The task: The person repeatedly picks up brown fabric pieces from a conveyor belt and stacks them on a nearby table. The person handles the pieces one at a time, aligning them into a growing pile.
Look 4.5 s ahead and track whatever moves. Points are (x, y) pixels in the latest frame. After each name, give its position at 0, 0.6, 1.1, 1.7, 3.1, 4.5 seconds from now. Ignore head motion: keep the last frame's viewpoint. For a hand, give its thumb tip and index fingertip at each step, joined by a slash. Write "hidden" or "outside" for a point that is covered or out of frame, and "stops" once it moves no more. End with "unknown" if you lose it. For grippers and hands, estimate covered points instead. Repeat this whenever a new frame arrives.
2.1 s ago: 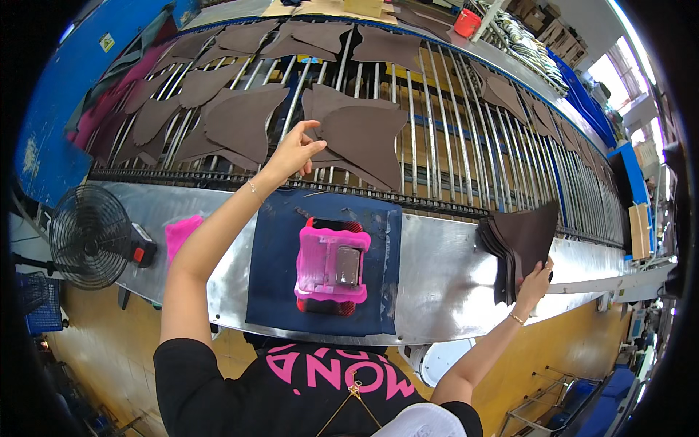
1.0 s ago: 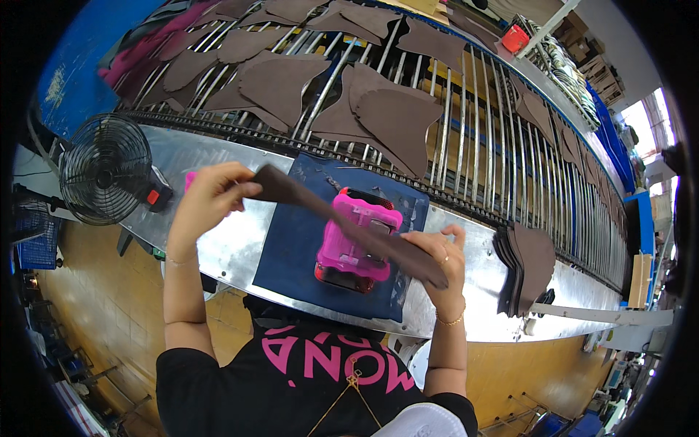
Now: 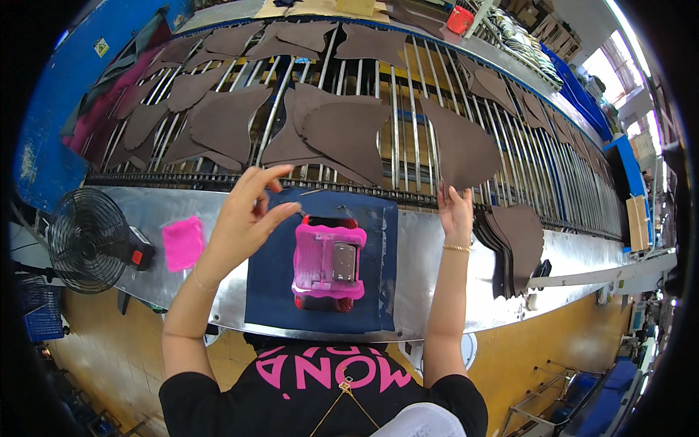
brown fabric piece: (463, 147) (416, 144) stops
brown fabric piece: (520, 238) (520, 238) (520, 238) (523, 238) (340, 254) (291, 72)
left hand: (295, 210)/(291, 170) (242, 217)/(231, 182) (257, 216)/(251, 179) (255, 223)/(250, 186) (261, 240)/(261, 233) (266, 99)/(261, 95)
right hand: (450, 187)/(460, 179) (455, 195)/(452, 202) (519, 270)/(526, 278) (529, 264)/(534, 263) (411, 277)/(407, 269) (559, 241)/(562, 237)

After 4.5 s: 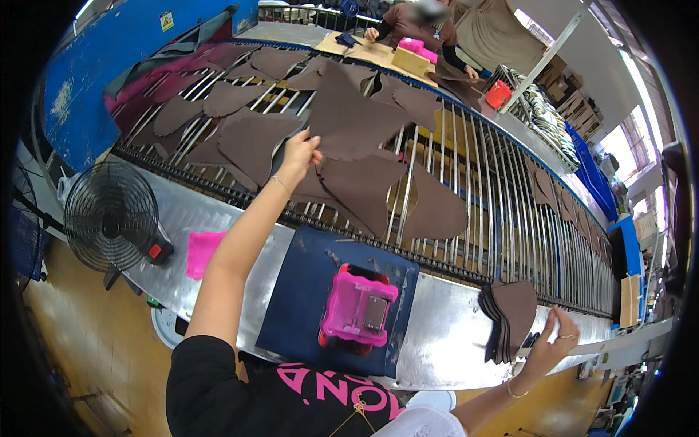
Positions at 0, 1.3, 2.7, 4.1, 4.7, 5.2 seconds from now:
brown fabric piece: (347, 118) (304, 121) stops
brown fabric piece: (517, 309) (517, 309) (522, 299) (459, 321) (443, 206) (407, 208)
left hand: (319, 138)/(313, 132) (274, 116)/(271, 108) (292, 227)/(294, 208) (363, 298)/(364, 291) (319, 238)/(321, 221) (266, 233)/(267, 213)
right hand: (554, 315)/(558, 311) (515, 344)/(518, 345) (532, 325)/(536, 324) (454, 345)/(460, 336) (470, 248)/(469, 243) (493, 271)/(503, 269)

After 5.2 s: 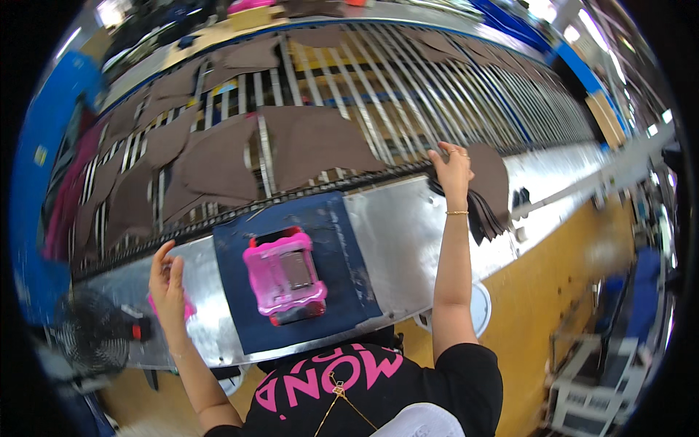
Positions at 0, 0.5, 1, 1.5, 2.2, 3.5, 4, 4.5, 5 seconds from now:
brown fabric piece: (487, 178) (481, 176) (302, 131) (206, 217) (440, 217) (312, 130) (304, 148) stops
brown fabric piece: hidden hidden (457, 201) (457, 201) (457, 201) (457, 201) (464, 120) (235, 163) (271, 254)
left hand: (179, 259)/(172, 241) (195, 250)/(187, 231) (223, 236)/(206, 205) (146, 278)/(145, 272) (320, 266)/(320, 252) (281, 131)/(280, 132) (290, 146)/(281, 134) (140, 253)/(141, 247) (200, 274)/(200, 275)
right hand: (432, 153)/(443, 145) (503, 203)/(509, 205) (415, 182)/(404, 175) (299, 263)/(297, 258) (492, 240)/(489, 232) (501, 216)/(515, 216) (522, 185)/(522, 179) (309, 246)/(306, 233) (352, 255)/(343, 248)

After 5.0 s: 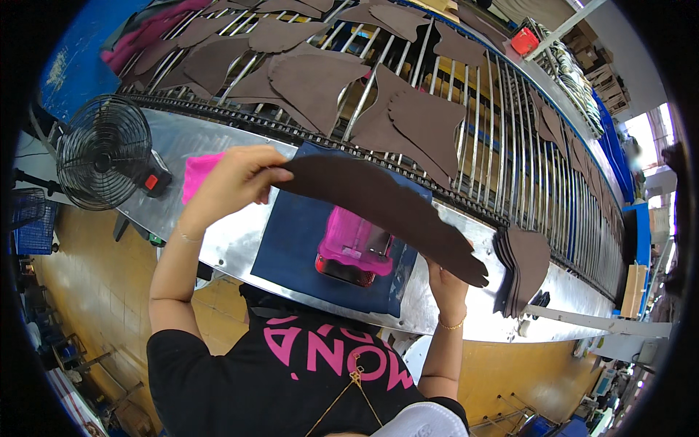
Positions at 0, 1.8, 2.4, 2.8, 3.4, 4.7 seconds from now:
brown fabric piece: (382, 208) (412, 95) (399, 96) stops
brown fabric piece: (530, 262) (530, 262) (530, 262) (530, 259) (470, 122) (518, 264)
left hand: (285, 175)/(283, 176) (392, 112)/(391, 105) (372, 106)/(367, 107) (334, 108)/(338, 104) (339, 139)/(347, 130) (467, 244)/(489, 208)
right hand: (425, 253)/(425, 243) (537, 293)/(540, 290) (520, 296)/(522, 304) (529, 290)/(531, 292) (482, 238)/(485, 219) (570, 321)/(570, 319)

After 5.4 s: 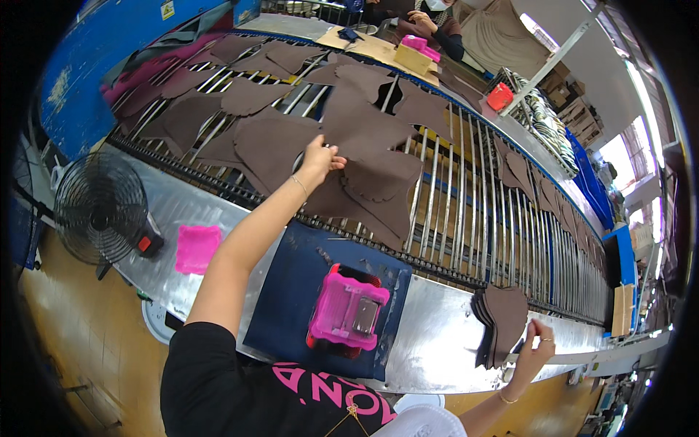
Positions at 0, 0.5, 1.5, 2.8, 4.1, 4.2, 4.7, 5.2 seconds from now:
brown fabric piece: (360, 122) (341, 114) (319, 111) stops
brown fabric piece: (507, 317) (507, 317) (507, 317) (374, 263) (429, 216) stops
brown fabric piece: hidden hidden hidden (507, 317) (507, 317) (507, 317) (507, 317) (512, 235)
left hand: (336, 147)/(325, 135) (324, 120)/(315, 122) (275, 181)/(284, 174) (271, 261)/(270, 258) (243, 224)/(245, 192) (234, 215)/(235, 187) (266, 212)/(261, 181) (339, 243)/(341, 207)
right hand: (533, 326)/(533, 323) (513, 349)/(513, 349) (498, 342)/(505, 353) (406, 322)/(407, 320) (481, 249)/(488, 245) (492, 276)/(502, 274) (503, 348)/(507, 353) (520, 314)/(527, 304)

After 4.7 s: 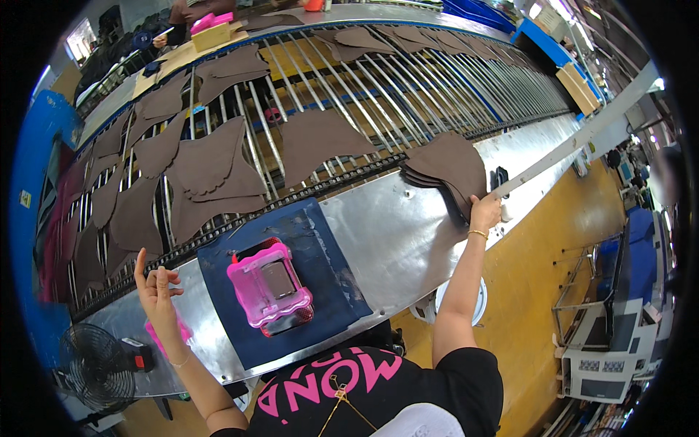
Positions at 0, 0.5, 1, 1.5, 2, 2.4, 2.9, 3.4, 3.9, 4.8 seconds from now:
brown fabric piece: (450, 165) (350, 99) (214, 218) (326, 252) (404, 221) (298, 122) (276, 149) stops
left hand: (159, 268)/(144, 250) (200, 247)/(181, 220) (136, 301)/(136, 297) (233, 283)/(230, 279) (311, 235)/(305, 227) (158, 243)/(142, 223) (164, 267)/(148, 248) (165, 261)/(153, 242) (170, 270)/(158, 251) (180, 273)/(168, 254)
right hand: (478, 196)/(488, 197) (430, 162)/(433, 146) (279, 271)/(276, 263) (374, 258)/(373, 252) (478, 202)/(480, 186) (338, 139)/(341, 133) (359, 138)/(368, 137) (472, 195)/(484, 198) (470, 190)/(483, 196) (469, 190)/(486, 196)

